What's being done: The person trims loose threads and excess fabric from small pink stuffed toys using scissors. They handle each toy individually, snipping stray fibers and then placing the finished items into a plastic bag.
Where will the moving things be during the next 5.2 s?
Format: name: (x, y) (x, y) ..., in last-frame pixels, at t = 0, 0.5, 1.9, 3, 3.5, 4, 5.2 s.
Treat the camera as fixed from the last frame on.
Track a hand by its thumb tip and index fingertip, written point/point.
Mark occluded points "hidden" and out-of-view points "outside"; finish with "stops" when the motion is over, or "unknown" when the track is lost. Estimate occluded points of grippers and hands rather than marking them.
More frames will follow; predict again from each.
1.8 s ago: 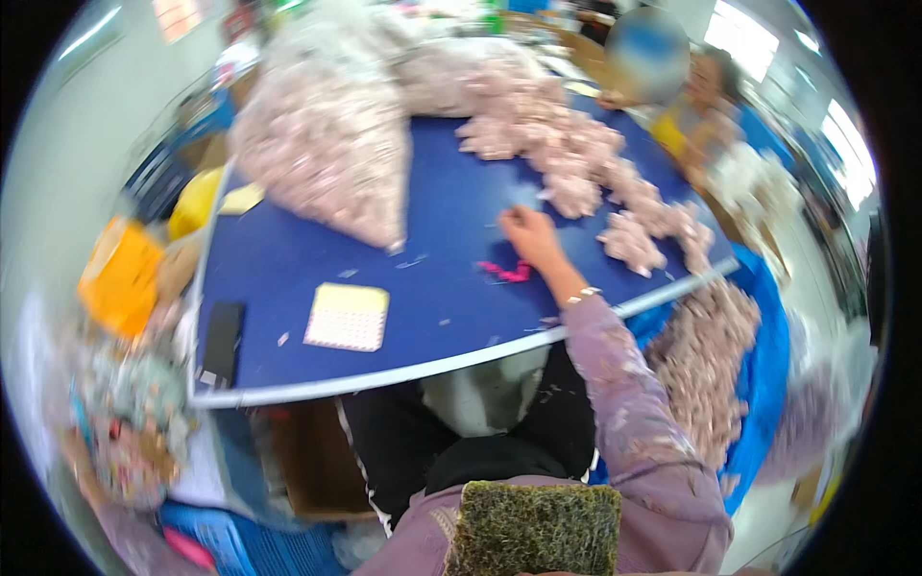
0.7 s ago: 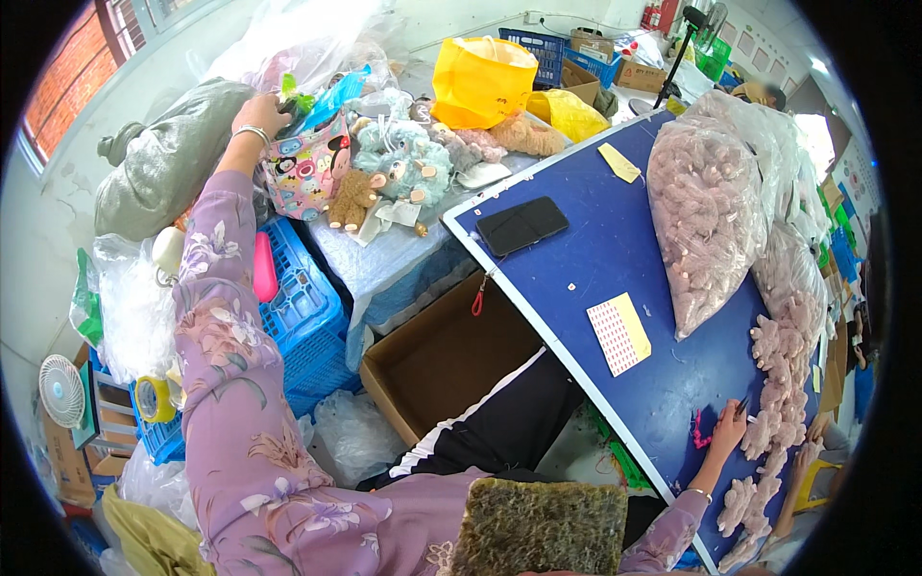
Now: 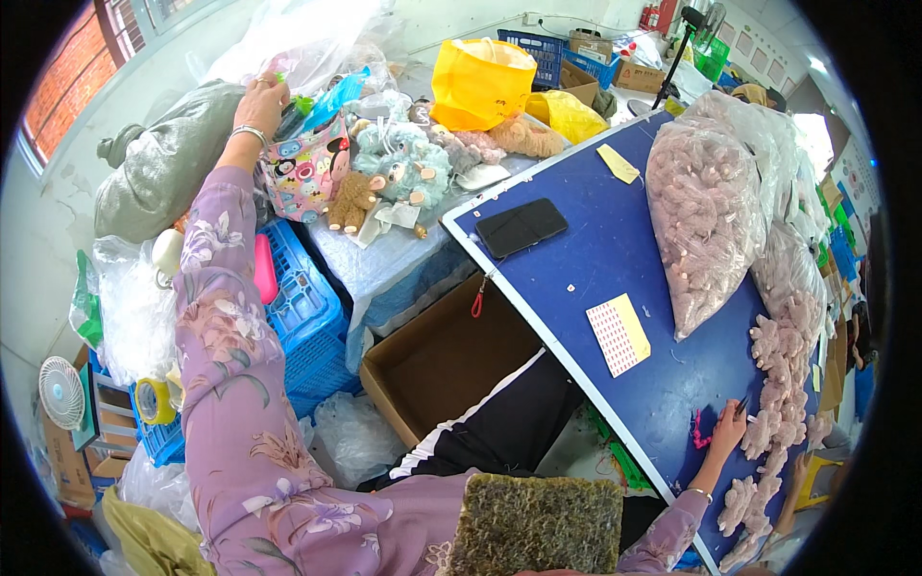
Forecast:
dark green seaweed sheet: hidden hidden (281, 108) (790, 478) (781, 491) (783, 487) hidden
left hand: (275, 103)/(284, 96) (279, 114)/(278, 111) (271, 106)/(269, 104) (789, 469)/(791, 469) (781, 484)/(782, 484) (782, 481)/(784, 478) (793, 467)/(794, 465)
right hand: (732, 401)/(727, 404) (731, 401)/(726, 404) (727, 400)/(723, 403) (669, 404)/(670, 398) (686, 445)/(700, 418) stops

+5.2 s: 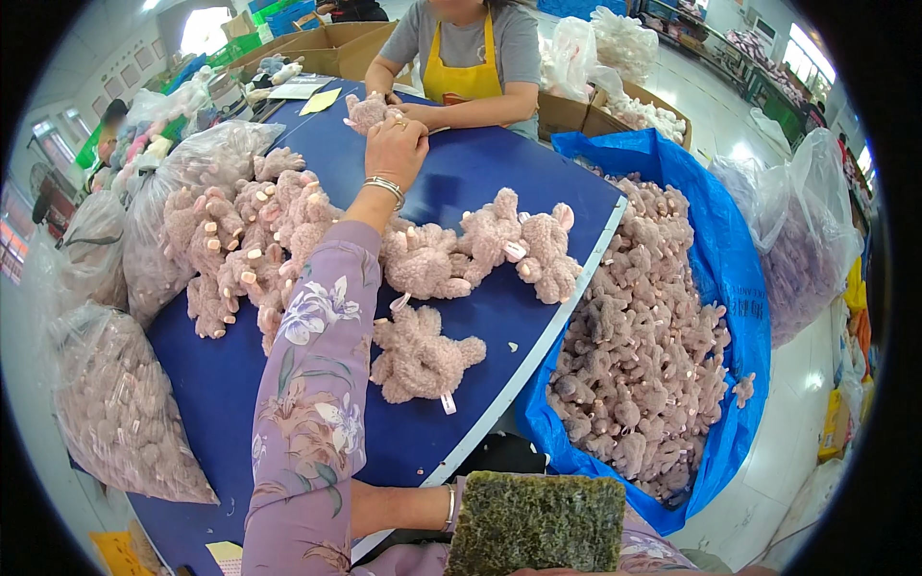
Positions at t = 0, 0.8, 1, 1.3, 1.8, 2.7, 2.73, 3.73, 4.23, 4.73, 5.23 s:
thread snips with pink cord: hidden hidden hidden hidden hidden (301, 484) (302, 483) (317, 474) (325, 469) (329, 390) (336, 387)
dark green seaweed sheet: hidden hidden hidden (393, 104) (371, 155) (310, 381) (308, 382) (439, 147) (141, 516) hidden hidden
left hand: (426, 137)/(423, 136) (377, 16)/(370, 13) (377, 61)/(372, 59) (380, 112)/(377, 110) (403, 147)/(400, 146) (286, 397)/(280, 409) (286, 397)/(280, 409) (421, 152)/(419, 152) (143, 517)/(136, 523) unknown
right hand: (312, 540)/(281, 515) (318, 527)/(318, 522) (315, 526)/(316, 522) (310, 530)/(309, 524) (311, 528)/(311, 519) (300, 502)/(308, 492) (300, 502)/(309, 492) (314, 526)/(284, 498) (322, 486)/(333, 478) (321, 401)/(338, 401) (326, 395)/(345, 397)

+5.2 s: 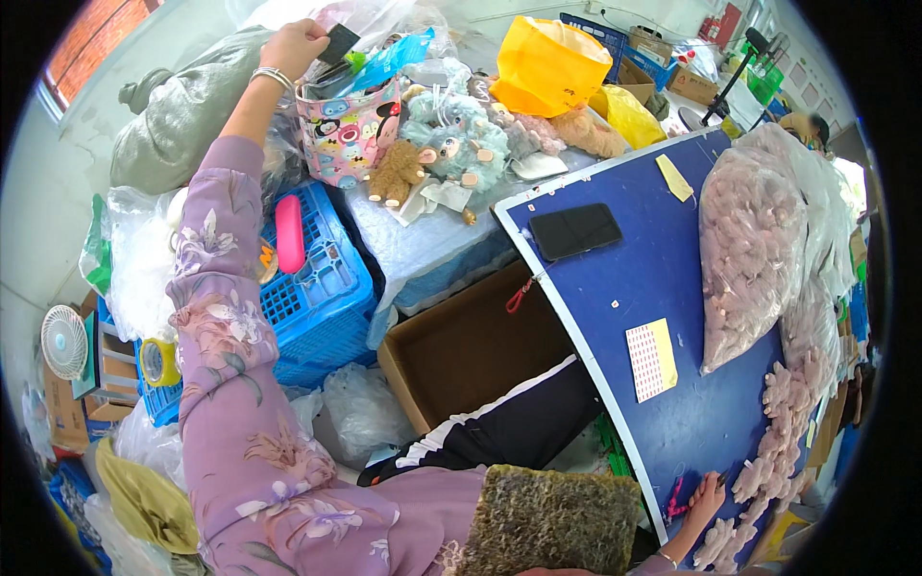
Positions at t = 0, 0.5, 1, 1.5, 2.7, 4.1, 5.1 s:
thread snips with pink cord: (719, 481) (718, 481) (718, 484) hidden (718, 489) (736, 513) (732, 492)
dark green seaweed sheet: (337, 45) (340, 50) (328, 62) hidden hidden hidden hidden
small pink plush toy: (716, 543) (716, 543) (716, 543) (716, 543) (739, 452) (743, 474) (725, 460)
left hand: (325, 43)/(321, 39) (326, 46)/(321, 43) (308, 57)/(311, 52) (356, 8)/outside (734, 452)/(735, 447) stops
right hand: (716, 471)/(707, 479) (714, 472)/(706, 479) (712, 474)/(704, 480) (705, 469)/(700, 475) (725, 474)/(735, 470) (740, 493)/(741, 494) (732, 480)/(730, 478)

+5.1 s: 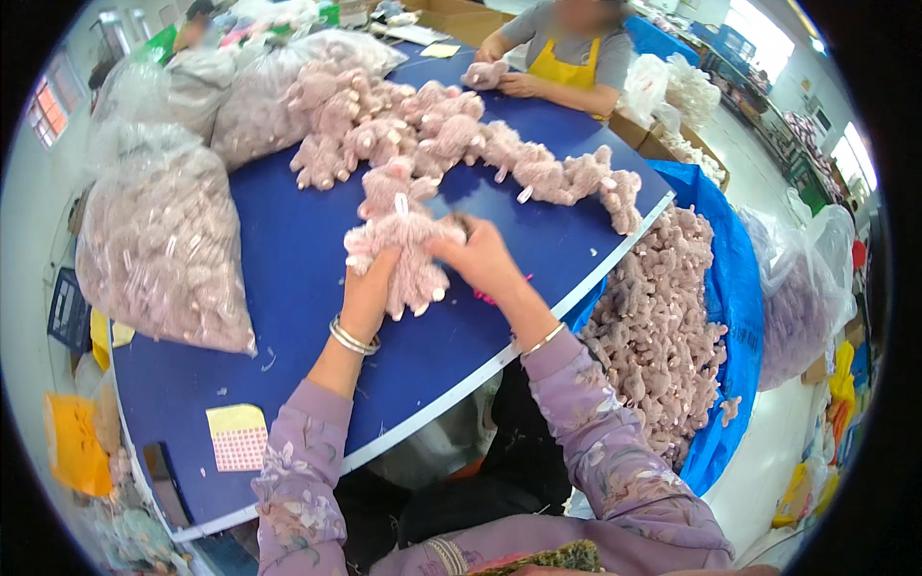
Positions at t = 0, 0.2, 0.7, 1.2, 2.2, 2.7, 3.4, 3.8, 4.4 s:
thread snips with pink cord: (460, 228) (499, 199) (476, 220) (468, 229) (442, 248) (453, 227) (623, 207) (438, 238) (481, 221)
small pink plush toy: (402, 256) (393, 248) (388, 244) (399, 231) (371, 230) (407, 242) hidden hidden hidden
small pink plush toy: (621, 199) (621, 199) (621, 199) (621, 199) (621, 199) (621, 199) (601, 205) (406, 215) (415, 242)
left hand: (392, 247)/(396, 228) (380, 233)/(390, 220) (364, 234)/(382, 229) (369, 228)/(395, 227) (389, 241)/(393, 232) (410, 265)/(413, 253) (405, 252)/(419, 259) (415, 256)/(413, 228) (398, 243)/(410, 233)
right hand: (434, 240)/(438, 235) (470, 206)/(465, 231) (444, 228)/(448, 238) (435, 239)/(432, 231) (411, 264)/(421, 263) (445, 227)/(444, 232) (605, 215)/(618, 213) (420, 241)/(434, 230) (451, 224)/(448, 232)

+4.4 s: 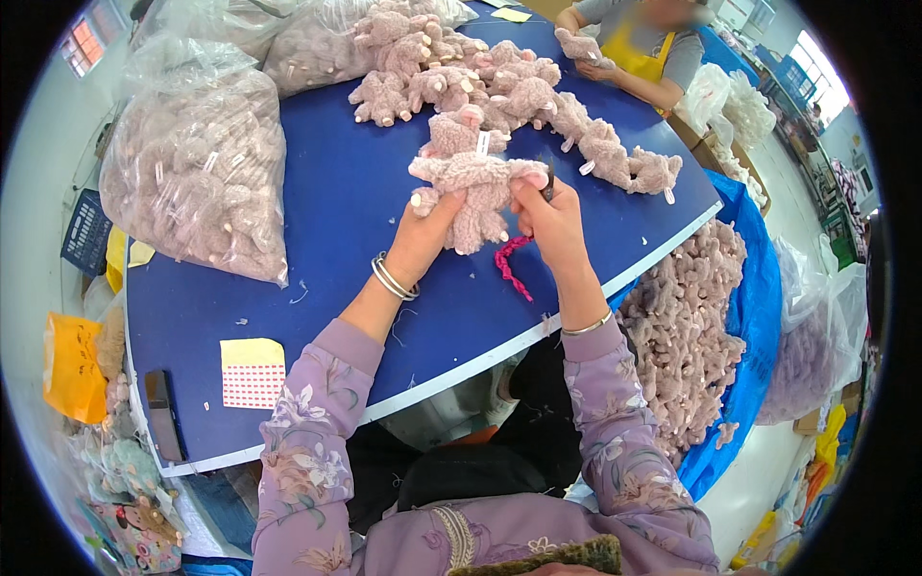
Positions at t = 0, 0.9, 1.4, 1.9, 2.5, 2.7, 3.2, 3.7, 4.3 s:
thread snips with pink cord: (546, 184) (494, 208) (485, 208) (479, 206) (475, 217) (521, 203) (483, 222) (481, 215) (546, 169)
small pink plush toy: (473, 194) (454, 176) (442, 180) (431, 186) (444, 183) (450, 180) (451, 179) (457, 180) (462, 184)
left hand: (456, 192)/(468, 184) (446, 178)/(472, 183) (450, 188)/(459, 174) (440, 193)/(446, 178) (433, 180)/(462, 190) (432, 169)/(466, 177) (431, 166)/(462, 169) (442, 170)/(464, 165) (446, 172)/(463, 163)
right hand: (516, 182)/(511, 190) (464, 219)/(474, 195) (458, 221)/(467, 208) (464, 211)/(466, 222) (456, 219)/(455, 225) (485, 206)/(474, 212) (477, 230)/(488, 232) (476, 226)/(487, 227) (534, 176)/(524, 183)

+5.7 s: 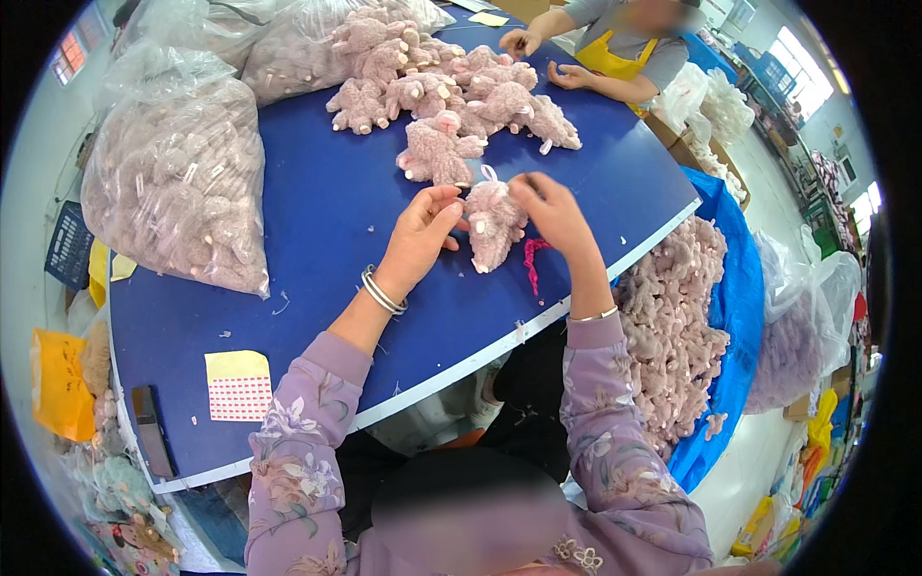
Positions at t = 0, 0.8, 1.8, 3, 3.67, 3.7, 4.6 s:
thread snips with pink cord: (524, 184) (537, 175) (534, 180) (572, 183) (498, 157) (506, 160) (466, 209)
small pink plush toy: (491, 222) (480, 221) (470, 199) (520, 146) hidden hidden hidden
small pink plush toy: (438, 151) (438, 151) (438, 151) (438, 151) (446, 145) (450, 137) (422, 197)
left hand: (459, 208)/(461, 192) (474, 239)/(480, 225) (423, 189)/(427, 187) (390, 173)/(421, 179) (420, 182)/(434, 186) (424, 183)/(436, 186) (420, 182)/(427, 177)
right hand: (518, 186)/(520, 189) (514, 174)/(512, 180) (503, 194)/(502, 191) (566, 175)/(545, 182) (476, 175)/(469, 164) (475, 177)/(468, 167) (453, 222)/(462, 210)

